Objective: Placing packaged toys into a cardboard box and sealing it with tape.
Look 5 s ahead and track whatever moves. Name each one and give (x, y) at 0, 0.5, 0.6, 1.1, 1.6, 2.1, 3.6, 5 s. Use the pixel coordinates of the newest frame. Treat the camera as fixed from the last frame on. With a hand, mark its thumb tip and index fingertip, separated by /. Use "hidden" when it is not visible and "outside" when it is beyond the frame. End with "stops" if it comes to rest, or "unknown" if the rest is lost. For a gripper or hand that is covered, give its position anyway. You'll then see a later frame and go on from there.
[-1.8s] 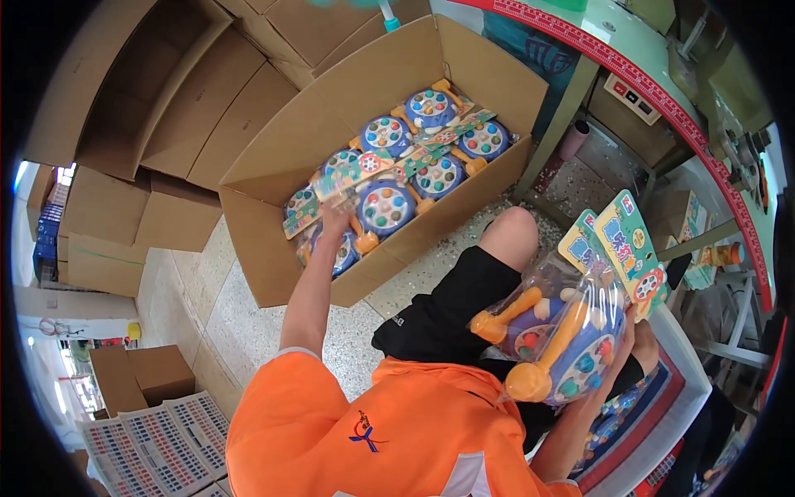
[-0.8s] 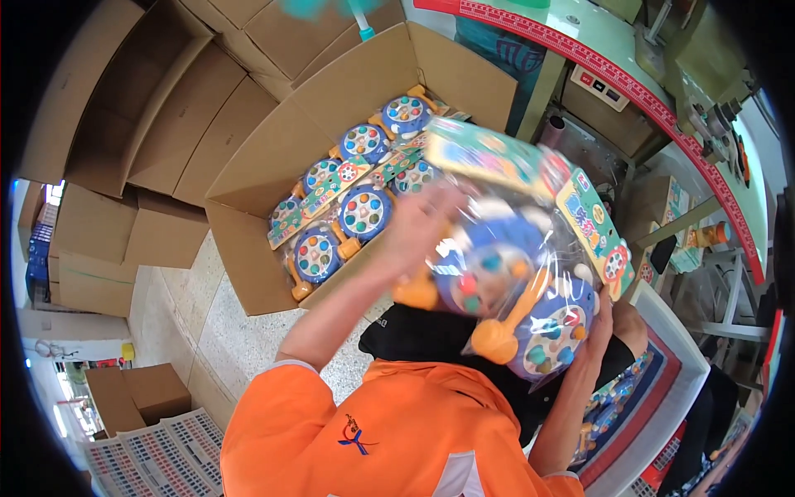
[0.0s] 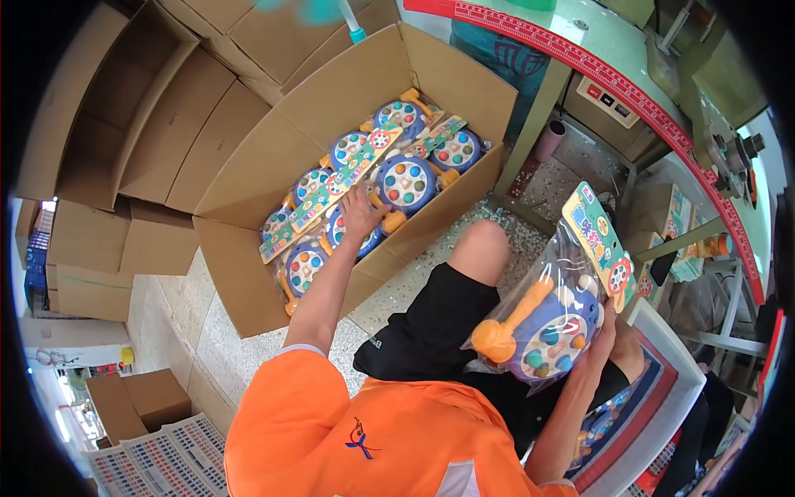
bagged blue whack-a-mole toy: (559, 311) (507, 244) (483, 214) (444, 138) stops
bagged blue whack-a-mole toy: hidden hidden hidden hidden hidden hidden (537, 441) (549, 423)
left hand: (382, 204)/(357, 183) (466, 226)/(463, 192) (434, 196)/(423, 167) (417, 152)/(406, 148) (448, 173)/(441, 154) (424, 196)/(421, 178) (394, 198)/(390, 178) (369, 208)/(366, 192)
right hand: (610, 300)/(599, 284) (579, 208)/(569, 196) (571, 186)/(564, 173) (577, 233)/(574, 219) (568, 252)/(562, 243) (657, 391)/(657, 383) (527, 466)/(527, 463) (554, 450)/(546, 452)

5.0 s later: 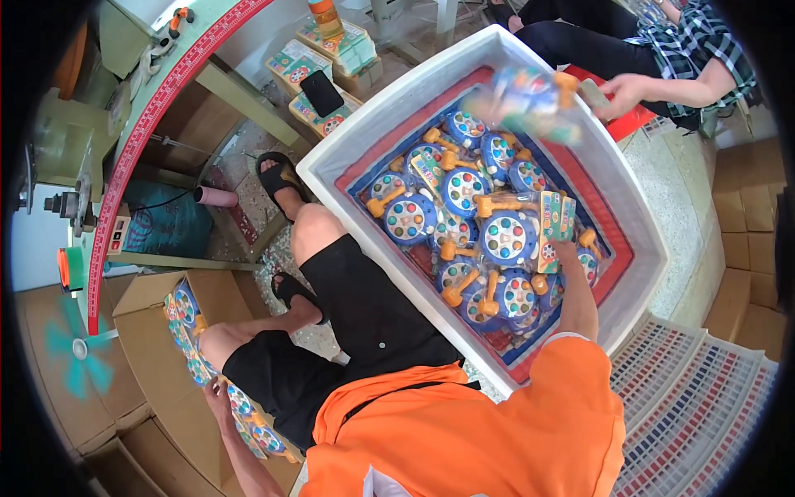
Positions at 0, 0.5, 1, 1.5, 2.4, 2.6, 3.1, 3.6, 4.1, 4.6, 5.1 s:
bagged blue whack-a-mole toy: hidden hidden hidden (503, 308) (503, 308) (503, 308) (494, 317) (263, 414) (246, 291) (179, 345) (185, 328)
bagged blue whack-a-mole toy: (528, 236) (526, 234) (507, 232) (531, 182) (511, 284) (507, 280) (504, 280) (476, 241) (204, 379) (168, 386) (170, 366)
bagged blue whack-a-mole toy: (514, 237) (512, 239) (495, 235) (523, 185) (515, 292) (508, 278) (506, 276) (480, 247) (218, 395) (180, 392) (177, 369)
left hand: (223, 383)/(216, 378) (227, 393)/(220, 388) (223, 386)/(217, 381) (183, 345)/(177, 337) (183, 344)/(180, 336) (192, 353)/(189, 345) (215, 381)/(210, 375) (170, 320)/(165, 308) (173, 395)/(110, 268) (118, 361)/(117, 324) (119, 351)/(119, 331)
right hand: (550, 238)/(552, 245) (550, 232)/(552, 238) (538, 241)/(543, 251) (567, 181)/(570, 183) (543, 256)/(541, 245) (524, 254)/(523, 244) (514, 264)/(519, 255) (530, 234)/(530, 226) (230, 291)/(162, 287) (123, 330)/(101, 316) (122, 304)/(78, 266)

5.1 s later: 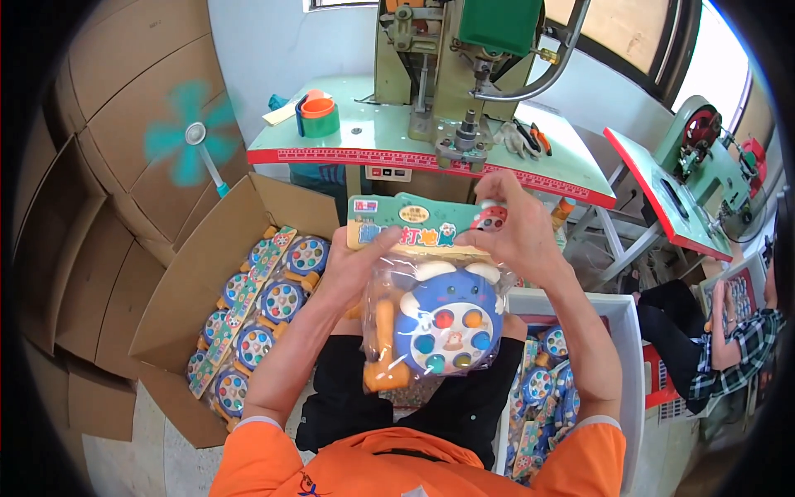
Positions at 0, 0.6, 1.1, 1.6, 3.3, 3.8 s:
bagged blue whack-a-mole toy: (429, 292) (415, 282) (409, 274) (431, 253) (455, 207) (426, 201)
bagged blue whack-a-mole toy: (434, 301) (417, 291) (413, 285) (430, 264) (458, 216) (452, 209)
bagged blue whack-a-mole toy: (439, 308) (419, 299) (416, 296) (431, 278) (461, 229) (483, 235)
left hand: (396, 235)/(401, 228) (380, 240)/(374, 222) (366, 228)/(358, 213) (389, 198)/(375, 168) (423, 129)/(420, 107) (401, 135)/(403, 126)
right hand: (473, 240)/(487, 188) (478, 244)/(487, 221) (476, 243)/(479, 228) (497, 224)/(507, 204) (532, 175)/(535, 169) (547, 183)/(541, 175)

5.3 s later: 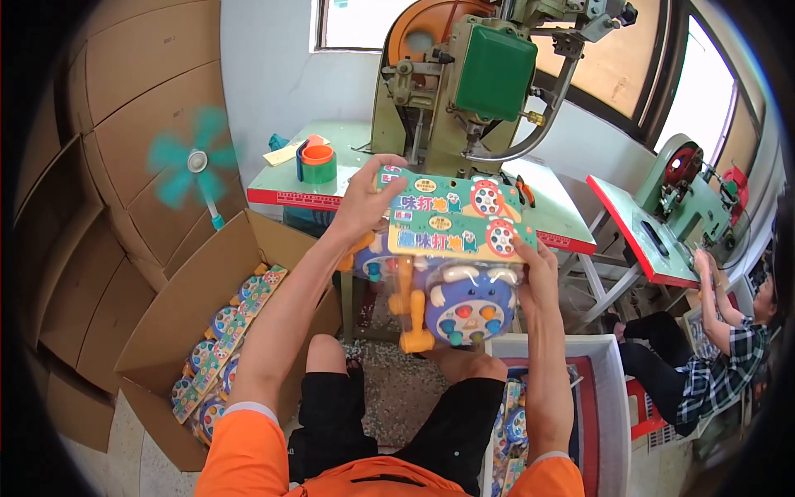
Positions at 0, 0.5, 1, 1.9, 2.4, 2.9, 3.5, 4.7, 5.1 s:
bagged blue whack-a-mole toy: (391, 248) (366, 249) (373, 231) (354, 246) (377, 332) (338, 319) (180, 379) (181, 392) (181, 392)
bagged blue whack-a-mole toy: (435, 248) (387, 284) (383, 265) (385, 272) (401, 364) (395, 372) (409, 372) (269, 333) (201, 356)
bagged blue whack-a-mole toy: (462, 292) (465, 262) (460, 246) (445, 260) (427, 370) (415, 385) (426, 377) (445, 364) (439, 361)
left hand: (406, 181)/(405, 169) (394, 200)/(406, 179) (390, 184)/(408, 174) (387, 200)/(404, 192) (385, 286)/(397, 277) (340, 310)/(351, 308) (201, 377)/(200, 358) (254, 280)/(259, 283) (224, 377)/(210, 356)
right hand: (518, 241)/(514, 231) (519, 206)/(514, 199) (513, 188)/(508, 185) (505, 207)/(500, 203) (489, 310)/(480, 303) (470, 321)/(466, 311) (484, 320)/(482, 311) (513, 322)/(508, 313) (511, 319)/(507, 311)

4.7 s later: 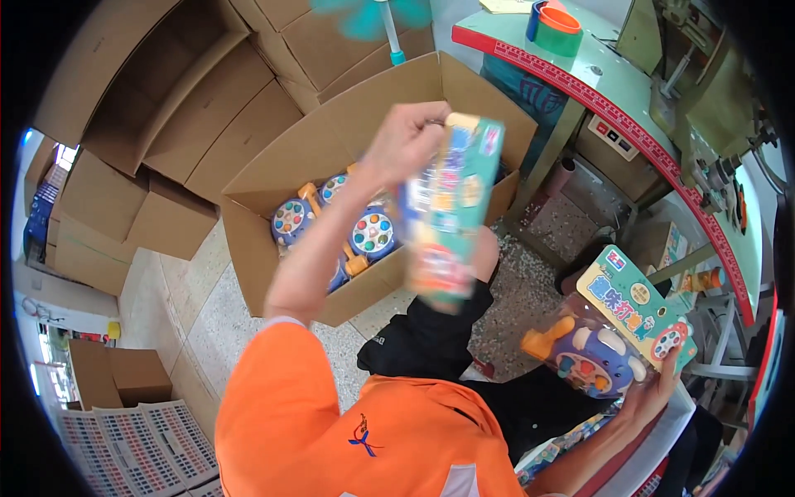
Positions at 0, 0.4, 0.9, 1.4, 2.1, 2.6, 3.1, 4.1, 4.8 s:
bagged blue whack-a-mole toy: (435, 209) (331, 192) stops
bagged blue whack-a-mole toy: (599, 345) (596, 337) (599, 263) (472, 165) (393, 156) (380, 161) stops
bunch of bagged blue toys: hidden hidden hidden hidden hidden (555, 424) (553, 421) (539, 439) (680, 420)
left hand: (440, 134)/(445, 139) (350, 221)/(343, 194) (466, 280)/(475, 294) (445, 178)/(458, 172) (409, 191)/(403, 178) (421, 226)/(420, 210) (406, 230)/(405, 211) (401, 212)/(402, 200) (677, 355)/(696, 341)
right hand: (676, 349)/(675, 331) (677, 345)/(675, 329) (688, 299)/(687, 278) (520, 263)/(527, 244) (643, 352)/(642, 343) (560, 463)/(562, 462) (530, 437)/(532, 440) (521, 458)/(519, 462) (668, 464)/(681, 452)

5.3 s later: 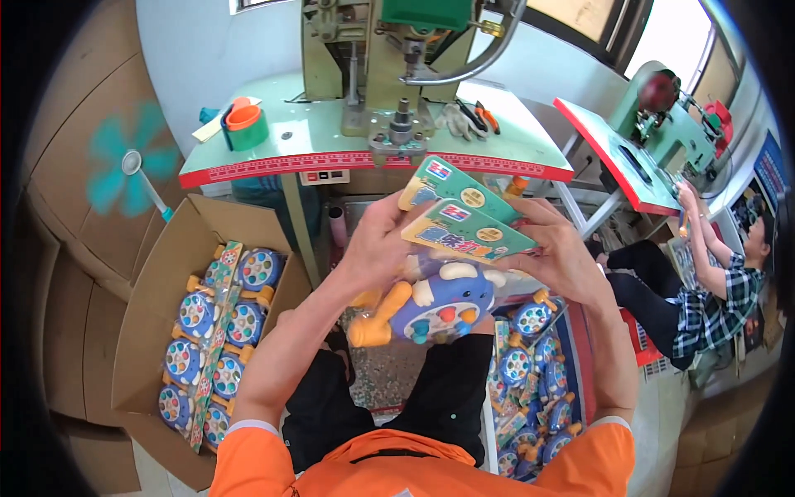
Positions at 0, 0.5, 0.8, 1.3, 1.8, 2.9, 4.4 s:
bunch of bagged blue toys: (441, 280) (419, 276) (418, 252) (416, 210) (416, 197) (408, 210) (388, 279)
left hand: (439, 217)/(449, 208) (385, 228)/(389, 209) (352, 197)/(355, 183) (353, 129)/(337, 102) (356, 116)/(339, 97) (348, 117)/(349, 110) (326, 204)/(326, 188)
right hand: (509, 261)/(514, 235) (460, 246)/(466, 214) (488, 209)/(504, 181) (472, 143)/(465, 141) (468, 131)/(462, 132) (485, 139)/(485, 127) (440, 252)/(431, 249)

